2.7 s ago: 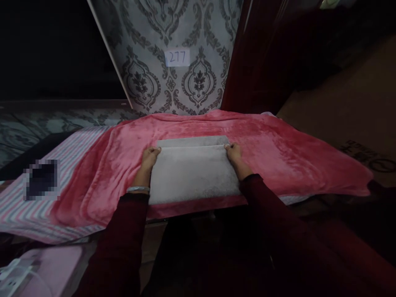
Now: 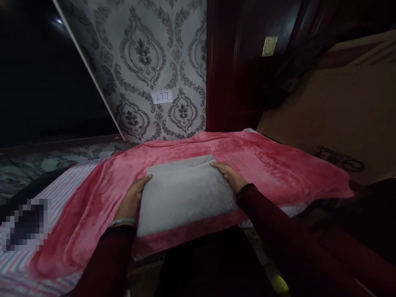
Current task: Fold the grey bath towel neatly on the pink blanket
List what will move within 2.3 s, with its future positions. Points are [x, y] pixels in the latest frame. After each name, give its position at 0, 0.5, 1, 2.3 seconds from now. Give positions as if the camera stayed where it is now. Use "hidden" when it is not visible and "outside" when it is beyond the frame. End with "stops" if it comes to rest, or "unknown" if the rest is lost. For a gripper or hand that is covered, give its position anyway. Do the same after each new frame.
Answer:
grey bath towel: [184, 194] [186, 181] [188, 167] [190, 193]

